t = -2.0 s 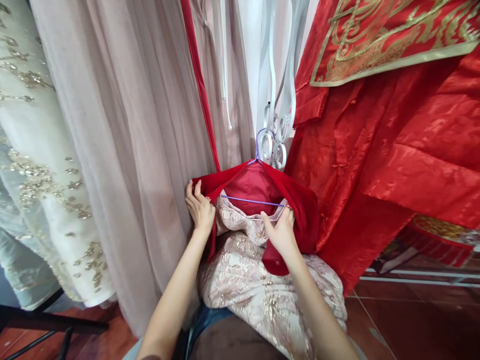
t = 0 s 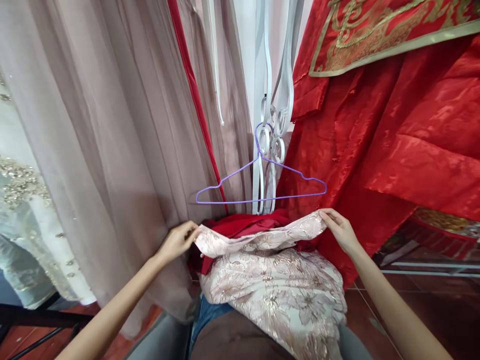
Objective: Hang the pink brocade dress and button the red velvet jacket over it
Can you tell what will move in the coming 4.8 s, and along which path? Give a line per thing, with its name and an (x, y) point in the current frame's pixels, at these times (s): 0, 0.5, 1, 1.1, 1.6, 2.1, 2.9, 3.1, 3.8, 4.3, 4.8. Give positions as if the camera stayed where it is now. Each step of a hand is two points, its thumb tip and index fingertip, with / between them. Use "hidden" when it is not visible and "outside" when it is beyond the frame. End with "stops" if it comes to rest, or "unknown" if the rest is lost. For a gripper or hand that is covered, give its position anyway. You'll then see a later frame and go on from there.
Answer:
red velvet jacket: (247, 223) (247, 223) (247, 223) (247, 223) (247, 223) (247, 223) (205, 238) (204, 239) (257, 185) (255, 188) (259, 212)
pink brocade dress: (269, 282) (268, 280) (269, 278) (269, 278) (267, 276) (263, 278) (265, 303) stops
left hand: (201, 231)/(200, 235) (228, 190)/(224, 190) (215, 180)/(210, 183) (216, 180)/(210, 183) (212, 183)/(209, 185) (186, 190)/(183, 191) (205, 219)/(204, 213) (210, 226)/(207, 224) (191, 155)/(193, 161) (218, 202)/(217, 199) (246, 211)/(243, 200)
right hand: (319, 214)/(316, 214) (321, 204)/(317, 205) (326, 201)/(325, 202) (325, 200)/(324, 200) (295, 183)/(293, 185) (296, 184)/(293, 184) (292, 239)/(293, 227) (290, 239)/(292, 227) unknown

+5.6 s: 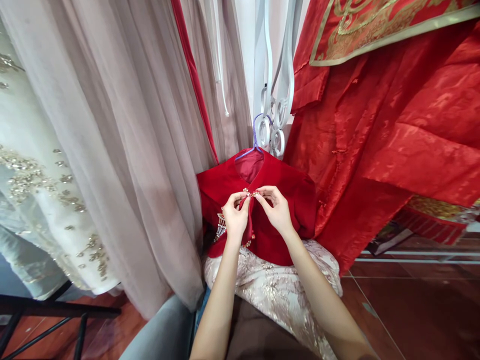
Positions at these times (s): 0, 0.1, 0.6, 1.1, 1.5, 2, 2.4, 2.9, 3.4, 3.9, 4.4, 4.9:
left hand: (249, 198)/(247, 195) (249, 198)/(248, 195) (253, 197)/(249, 196) (255, 198)/(250, 198) (254, 198)/(250, 199) (254, 200)/(250, 198) (250, 199)/(250, 199) (246, 195)/(244, 198) (240, 218)/(252, 231) (248, 233)/(250, 235) (227, 218)/(217, 214) (221, 213)/(222, 211)
right hand: (258, 196)/(258, 192) (257, 196)/(255, 192) (256, 193)/(250, 189) (256, 192)/(251, 189) (255, 193)/(251, 188) (254, 194)/(251, 188) (254, 193)/(251, 188) (251, 214)/(264, 194) (262, 237)/(268, 232) (250, 237)/(253, 226) (252, 235)/(247, 227) (229, 217)/(225, 212)

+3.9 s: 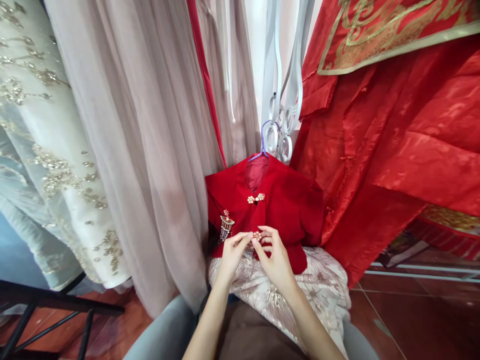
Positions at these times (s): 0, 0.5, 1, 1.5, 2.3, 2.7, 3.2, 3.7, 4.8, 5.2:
left hand: (253, 236)/(255, 238) (232, 221)/(223, 216) (227, 215)/(228, 214) (232, 221)/(230, 215) (236, 224)/(236, 219) (230, 238)/(226, 235) (233, 239)/(230, 237) (236, 241)/(235, 239) (240, 241)/(239, 238) (240, 241)/(240, 239)
right hand: (255, 240)/(259, 229) (257, 239)/(253, 230) (234, 219)/(231, 215) (234, 219)/(231, 214) (237, 223)/(237, 220) (245, 242)/(249, 233) (248, 246)/(242, 241) (241, 244)/(233, 235) (241, 241)/(235, 226) (241, 239)/(237, 227)

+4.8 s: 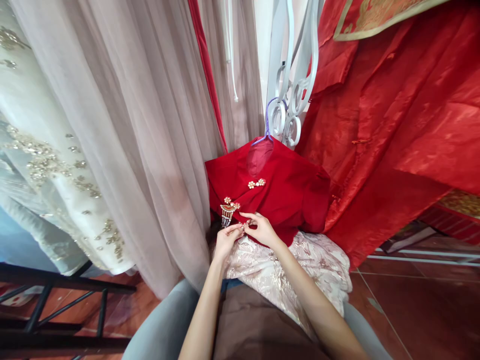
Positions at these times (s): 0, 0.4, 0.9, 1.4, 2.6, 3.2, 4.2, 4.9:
left hand: (243, 229)/(242, 225) (243, 229)/(243, 226) (185, 216)/(189, 215) (239, 231)/(240, 224) (245, 230)/(243, 228) (245, 231)/(241, 230) (240, 203)/(236, 201) (261, 186)/(260, 186)
right hand: (244, 228)/(238, 214) (244, 227)/(240, 215) (307, 216)/(306, 209) (249, 240)/(244, 230) (248, 241)/(245, 228) (248, 240)/(244, 230) (256, 237)/(263, 240) (257, 241)/(262, 243)

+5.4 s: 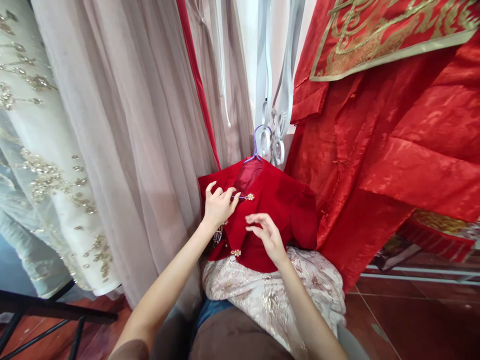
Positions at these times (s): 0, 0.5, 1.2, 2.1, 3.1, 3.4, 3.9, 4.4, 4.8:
red velvet jacket: (259, 210) (254, 186) (250, 195) (200, 234) stops
pink brocade dress: (271, 297) (271, 297) (271, 297) (262, 269) (265, 269) stops
left hand: (237, 196)/(240, 190) (206, 195)/(204, 173) (202, 191)/(202, 189) (195, 189)/(198, 189) (221, 184)/(219, 186) (219, 183)/(218, 185) (222, 184)/(221, 187) (210, 187)/(211, 187) (198, 194)/(198, 193)
right hand: (251, 229)/(251, 221) (261, 205)/(288, 193) (286, 190)/(294, 199) (311, 192)/(311, 193) (323, 199)/(324, 200) (321, 195)/(323, 196) (313, 187)/(314, 187) (298, 186)/(296, 186) (300, 181)/(300, 182)

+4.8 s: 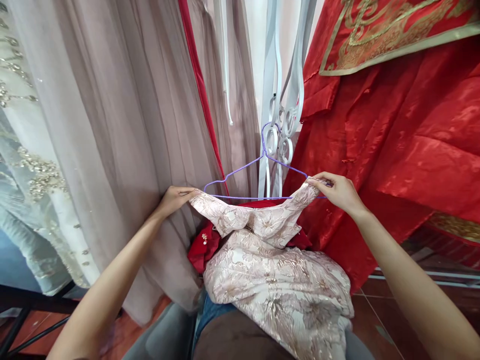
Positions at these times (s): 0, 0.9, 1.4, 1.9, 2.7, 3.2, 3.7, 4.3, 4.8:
red velvet jacket: (203, 246) (203, 246) (203, 246) (203, 246) (207, 234) (208, 227) (263, 185) (263, 188) (267, 204)
left hand: (201, 194)/(202, 192) (201, 196)/(203, 195) (218, 183)/(219, 182) (211, 195)/(211, 187) (210, 207)/(210, 207) (213, 198)/(214, 198) (206, 156)/(208, 158) (229, 196)/(228, 190) (248, 209)/(245, 192)
right hand: (309, 181)/(308, 182) (308, 182)/(308, 182) (307, 182)/(307, 183) (319, 197)/(313, 204) (291, 231)/(285, 228) (309, 208)/(308, 203) (321, 160)/(318, 160) (295, 198)/(292, 207) (267, 222)/(265, 224)

